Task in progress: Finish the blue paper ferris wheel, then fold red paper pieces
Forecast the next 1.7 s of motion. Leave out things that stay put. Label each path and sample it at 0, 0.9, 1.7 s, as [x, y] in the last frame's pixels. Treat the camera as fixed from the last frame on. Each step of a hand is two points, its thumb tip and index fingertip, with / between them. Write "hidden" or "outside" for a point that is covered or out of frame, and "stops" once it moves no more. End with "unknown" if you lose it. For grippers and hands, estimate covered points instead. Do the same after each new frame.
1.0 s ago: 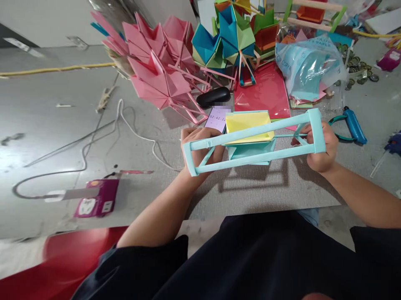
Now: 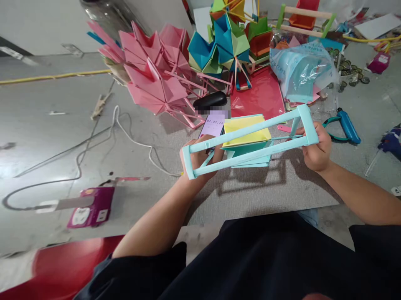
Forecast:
right hand: [301, 133]/[297, 136] [302, 133]/[289, 136] [304, 134]/[289, 138]

